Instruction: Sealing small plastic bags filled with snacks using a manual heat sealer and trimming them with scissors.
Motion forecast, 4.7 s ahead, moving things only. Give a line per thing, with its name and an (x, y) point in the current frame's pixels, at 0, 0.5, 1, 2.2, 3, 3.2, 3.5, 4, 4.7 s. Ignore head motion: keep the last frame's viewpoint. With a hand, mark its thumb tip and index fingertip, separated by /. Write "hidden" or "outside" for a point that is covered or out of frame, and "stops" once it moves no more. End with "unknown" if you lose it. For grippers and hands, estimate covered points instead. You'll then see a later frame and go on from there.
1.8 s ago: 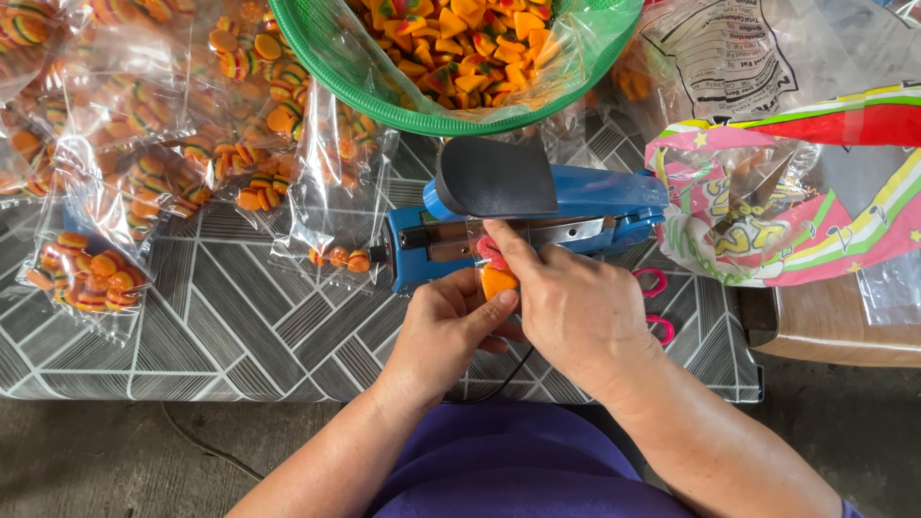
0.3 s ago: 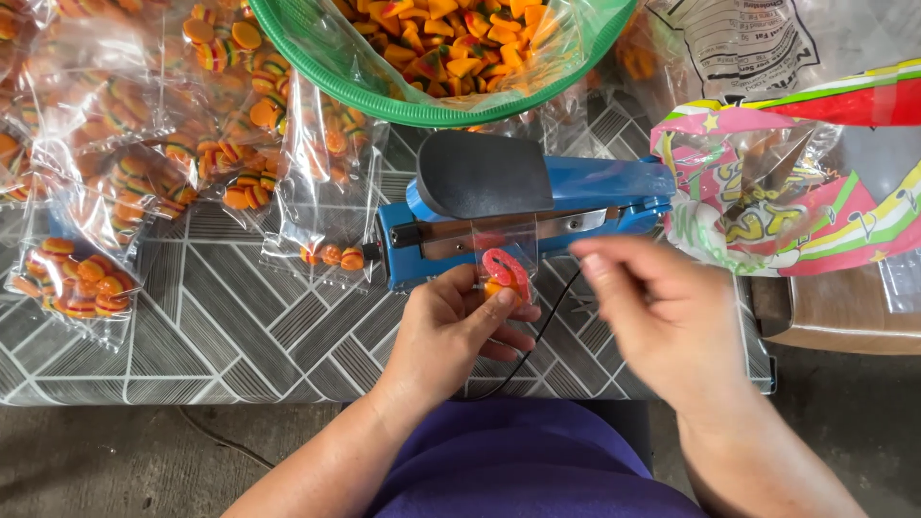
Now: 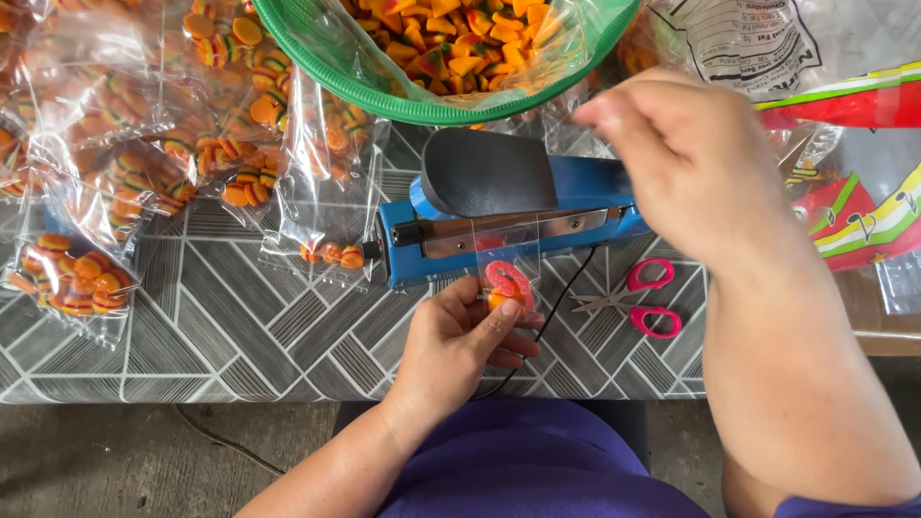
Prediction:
blue manual heat sealer: (521, 209) (513, 221) (508, 226) (509, 228) (517, 220) (522, 209) stops
left hand: (514, 299)/(522, 303) (516, 300)/(525, 297) (514, 297)/(522, 295) (516, 303)/(523, 298) (522, 306)/(517, 291) (519, 309)/(520, 295) (520, 309)/(523, 296) (524, 312)/(527, 303) (531, 311)/(542, 292)
right hand: (604, 100)/(577, 119) (512, 125)/(514, 164) (499, 150)/(502, 159) (499, 149)/(531, 184) (553, 119)/(537, 145) (623, 186)/(631, 168) (555, 267)/(546, 211) (555, 276)/(526, 210) (565, 270)/(541, 252)

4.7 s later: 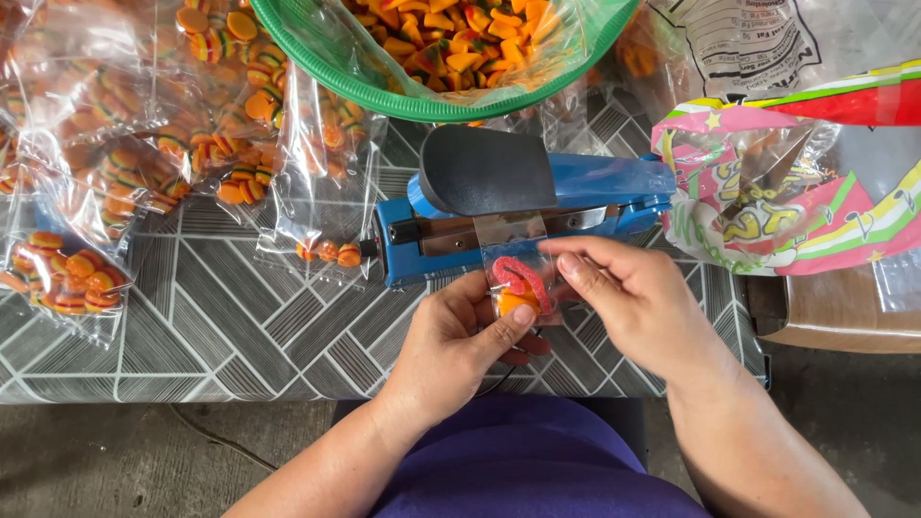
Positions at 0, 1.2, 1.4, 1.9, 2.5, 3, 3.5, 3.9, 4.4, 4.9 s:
left hand: (529, 307)/(540, 288) (438, 216)/(439, 192) (455, 200)/(459, 178) (430, 214)/(444, 230) (480, 235)/(498, 218) (464, 219)/(476, 228) (468, 259)/(530, 196) (478, 254)/(531, 200) (488, 237)/(502, 219) (483, 267)/(498, 234)
right hand: (563, 266)/(539, 248) (525, 246)/(498, 248) (529, 245)/(507, 245) (519, 244)/(493, 245) (522, 247)/(504, 256) (524, 246)/(510, 254) (533, 243)/(508, 248) (541, 239)/(509, 241) (530, 248)/(502, 245) (516, 276)/(497, 271)

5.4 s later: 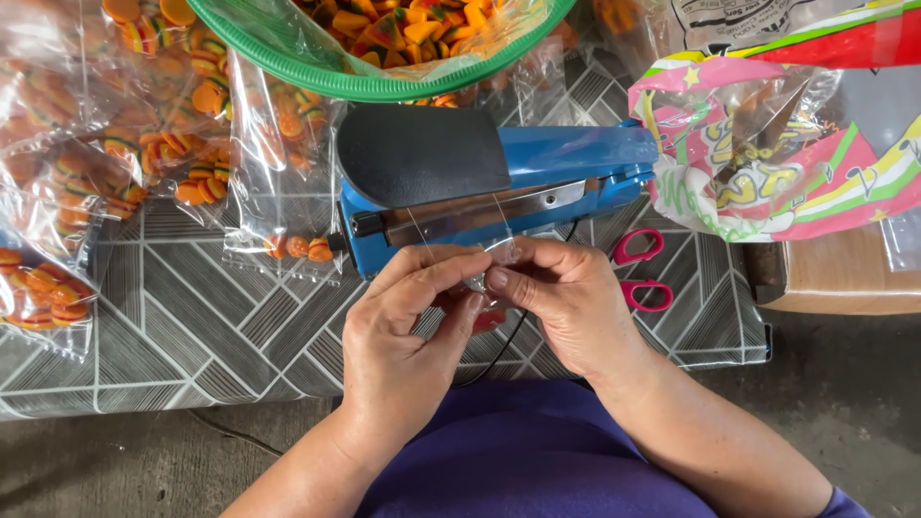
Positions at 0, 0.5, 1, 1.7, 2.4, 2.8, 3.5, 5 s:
small clear bag with pink and orange gummies: (481, 273) (487, 272) (474, 278) (469, 287) (483, 281) (471, 292) (468, 292) (487, 331)
left hand: (478, 296)/(489, 262) (481, 303)/(501, 281) (464, 297)/(476, 266) (467, 289)/(460, 263) (484, 295)/(483, 272) (427, 244)/(408, 209) (450, 239)/(480, 191) (505, 285)/(510, 240)
right hand: (491, 276)/(481, 263) (527, 284)/(541, 276) (503, 294)/(494, 236) (498, 300)/(519, 235) (506, 294)/(518, 241) (490, 302)/(508, 254) outside (508, 294)/(519, 285)

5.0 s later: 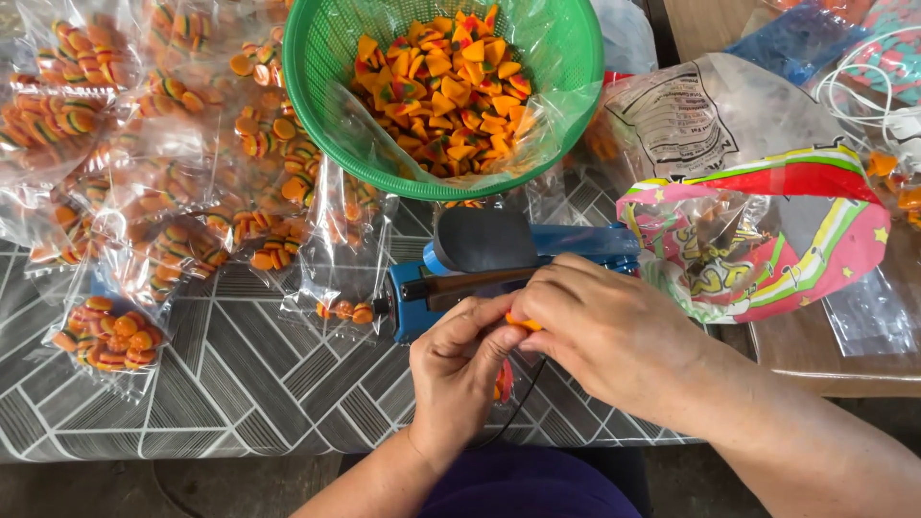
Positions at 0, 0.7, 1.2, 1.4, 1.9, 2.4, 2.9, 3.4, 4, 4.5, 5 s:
small clear bag with pink and orange gummies: (504, 368) (492, 357) (497, 346) (481, 346) (479, 350) (508, 344) (504, 342) (495, 349) stops
orange pizza-slice gummy: (524, 322) (522, 290) hidden hidden hidden (597, 323) (525, 322) stops
left hand: (518, 331)/(521, 298) (506, 327)/(513, 305) (507, 319)/(512, 289) (477, 312)/(486, 302) (467, 312)/(486, 310) (511, 327)/(513, 326) (514, 329)/(517, 307) (516, 332)/(529, 318) (517, 335)/(498, 334) (511, 337)/(507, 322) (512, 338)/(511, 320)
right hand: (521, 338)/(530, 329) (547, 297)/(543, 291) (536, 314)/(530, 291) (589, 311)/(578, 297) (506, 354)/(503, 359) (623, 310)/(613, 297) (549, 309)/(536, 313) (513, 343)/(513, 327) (495, 86)/(476, 62) (492, 79)/(488, 79) (529, 36)/(526, 36)

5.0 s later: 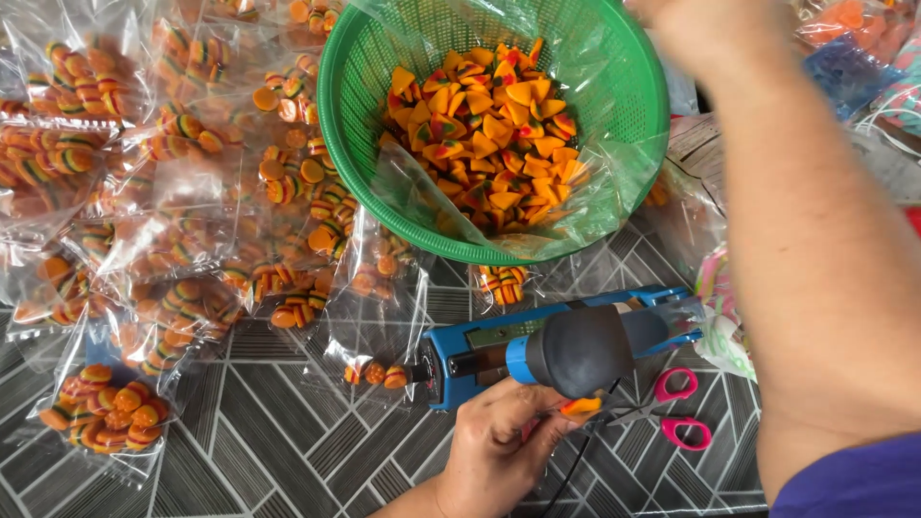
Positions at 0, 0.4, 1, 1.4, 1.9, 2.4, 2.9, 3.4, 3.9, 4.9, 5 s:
small clear bag with pink and orange gummies: (550, 427) (552, 427) (560, 424) (587, 459) (606, 485) (606, 463) (601, 437) (609, 437) (614, 471) (580, 477) (606, 468)
orange pizza-slice gummy: (581, 407) (583, 411) (580, 400) (610, 429) (621, 454) (623, 439) (613, 407) (621, 419) (638, 452) (610, 454) (608, 454)
orange pizza-slice gummy: hidden hidden (534, 78) (668, 430) (674, 474) (669, 446) (645, 400) (619, 412) (626, 436) (617, 461) (616, 463)
left hand: (573, 420)/(573, 400) (579, 424)/(574, 409) (585, 424)/(567, 419) (614, 453)/(611, 428) (634, 475)/(625, 435) (628, 458)/(624, 416) (604, 420)/(594, 385) (613, 426)/(602, 390) (640, 489)/(622, 399) (604, 466)/(623, 421) (644, 489)/(624, 399)
right hand: (581, 71)/(577, 71) outside (545, 85)/(530, 72) (705, 428)/(667, 403) (699, 466)/(680, 456) (686, 432)/(677, 433) (665, 411)/(636, 390) (641, 406)/(651, 415) (643, 446)/(639, 433) (628, 499)/(606, 480) (657, 448)/(629, 453)

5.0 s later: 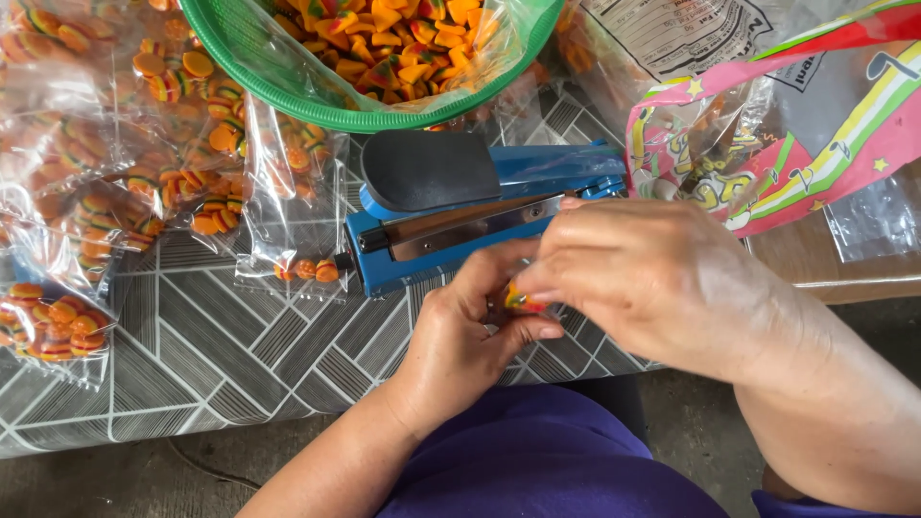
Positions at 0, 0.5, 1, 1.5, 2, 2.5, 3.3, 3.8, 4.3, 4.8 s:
small clear bag with pink and orange gummies: (515, 309) (515, 305) (513, 302) (504, 302) (512, 308) (511, 308) (509, 290) (499, 289) (484, 288) (473, 275)
orange pizza-slice gummy: (527, 304) (523, 299) (519, 293) (505, 301) (517, 309) (514, 299) (496, 311) (489, 304) (483, 298) (480, 272)
orange pizza-slice gummy: (512, 295) (503, 292) (501, 287) (497, 283) (506, 294) (513, 274) (510, 294) (508, 292) (493, 277) (474, 246)
left hand: (561, 331)/(541, 250) (544, 316)/(529, 284) (535, 307)/(518, 286) (498, 296)/(492, 282) (510, 312)/(504, 251) (530, 317)/(523, 245) (524, 329)/(531, 296) (487, 281)/(503, 274) (503, 294)/(495, 276) (486, 259)/(485, 251)
right hand: (548, 274)/(528, 286) (526, 283)/(515, 277) (520, 296)/(506, 272) (532, 311)/(510, 296) (549, 353)/(522, 309) (565, 344)/(521, 283) (538, 261)/(536, 235) (531, 262)/(520, 259) (507, 232)/(495, 245) (506, 281)/(479, 244)

